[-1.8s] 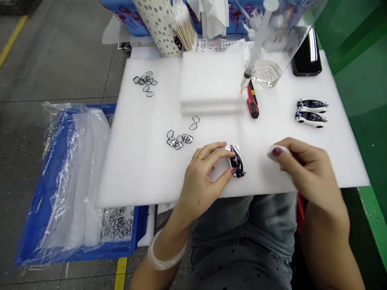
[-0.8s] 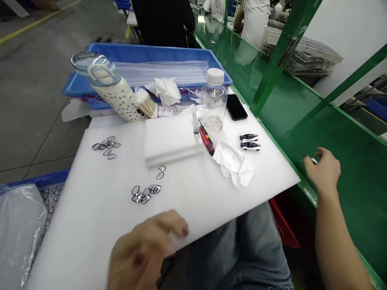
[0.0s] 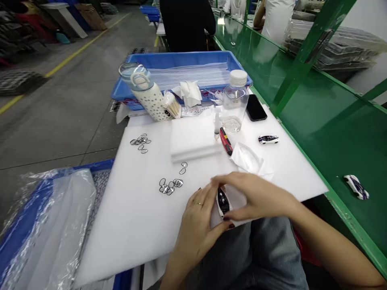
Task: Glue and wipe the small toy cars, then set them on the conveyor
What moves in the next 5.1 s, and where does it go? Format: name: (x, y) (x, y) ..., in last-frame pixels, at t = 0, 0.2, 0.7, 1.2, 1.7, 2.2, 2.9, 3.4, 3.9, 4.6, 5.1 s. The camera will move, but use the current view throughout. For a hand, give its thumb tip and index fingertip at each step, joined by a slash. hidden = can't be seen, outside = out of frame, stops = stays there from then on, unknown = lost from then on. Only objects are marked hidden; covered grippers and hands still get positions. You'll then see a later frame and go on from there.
black and white toy car: (223, 202) (224, 203) (226, 202) (227, 192) (225, 192) (225, 192) (224, 192) (226, 203) (225, 196) stops
white wiping tissue: (249, 160) (249, 160) (249, 160) (249, 160) (249, 160) (249, 160) (249, 160) (249, 160) (252, 163) (280, 169) (274, 173)
clear glue syringe: (217, 123) (217, 123) (221, 128) (230, 148) (242, 174) (240, 175) (239, 178) (207, 119) stops
left hand: (228, 215)/(220, 181) (225, 212)/(224, 186) (229, 209)/(226, 189) (231, 193)/(224, 183) (230, 191)/(225, 188) (229, 191)/(225, 187) (229, 191)/(225, 186) (228, 211)/(226, 190) (210, 206)/(210, 189) (179, 177)/(189, 177) (196, 185)/(205, 185)
right hand: (223, 206)/(209, 175) (218, 145)/(218, 132) (215, 137)/(212, 137) unknown

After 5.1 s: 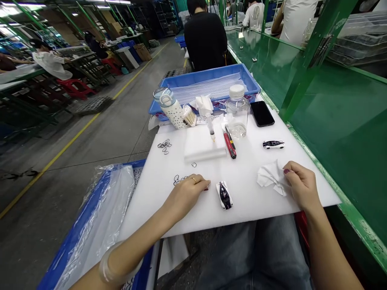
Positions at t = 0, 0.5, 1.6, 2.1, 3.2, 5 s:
black and white toy car: (224, 195) (224, 195) (224, 195) (223, 193) (223, 196) (331, 154)
white wiping tissue: (272, 177) hidden (238, 185) (241, 195) (241, 189) (260, 156)
small black-rimmed window piece: hidden (215, 191) (208, 196) hidden hidden hidden
left hand: (201, 183)/(209, 184) (215, 193)/(215, 188) (210, 200)/(209, 195) (225, 199)/(226, 195) (222, 206)/(229, 183) unknown

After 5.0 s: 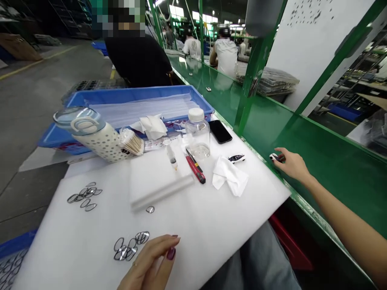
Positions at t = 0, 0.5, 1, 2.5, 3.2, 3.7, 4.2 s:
black and white toy car: (278, 158) (301, 172) stops
black and white toy car: (237, 159) (243, 152) hidden (207, 236) (208, 235) (213, 237) (207, 229)
clear glue syringe: (172, 156) (172, 156) (172, 156) (218, 210) (219, 213) (231, 183) (169, 157)
right hand: (275, 160)/(274, 151) (248, 156)/(237, 147) (193, 194)/(185, 198) (234, 179)/(227, 219) (239, 184)/(227, 222) (232, 160)/(211, 197) (218, 148)/(224, 157)

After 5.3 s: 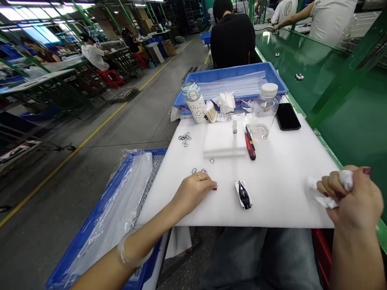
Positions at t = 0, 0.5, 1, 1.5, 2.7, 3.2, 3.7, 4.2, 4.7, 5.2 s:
white wiping tissue: (327, 190) (314, 196) (236, 197) (233, 201) (259, 200) (258, 198) (258, 199) (252, 214) (273, 182) (259, 185)
left hand: (213, 184)/(218, 188) (224, 194)/(228, 190) (222, 195)/(225, 192) (226, 196)/(227, 194) (242, 199)/(241, 188) (239, 196)/(242, 186) (240, 197)/(246, 187) (238, 195)/(245, 187) (237, 189)/(244, 184) (238, 191)/(245, 184)
right hand: (354, 165)/(353, 186) (310, 184)/(317, 193) (234, 198)/(225, 196) (231, 203)/(227, 203) (252, 195)/(250, 195) (250, 196)/(252, 198) (256, 200)/(252, 197) (250, 214)/(245, 212) (251, 197)/(255, 186) (257, 196)/(259, 188)

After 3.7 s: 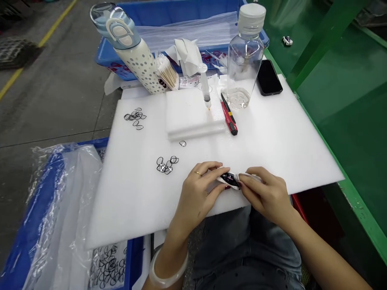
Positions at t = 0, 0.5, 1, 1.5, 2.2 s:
white wiping tissue: (245, 177) (240, 195) (260, 157) (246, 163) (259, 128)
left hand: (225, 180)/(231, 168) (222, 179)/(229, 168) (221, 173)/(229, 165) stops
right hand: (244, 181)/(238, 177) (239, 198)/(233, 196) (238, 179)/(241, 166) (246, 178)/(248, 168) (238, 182)/(240, 173)

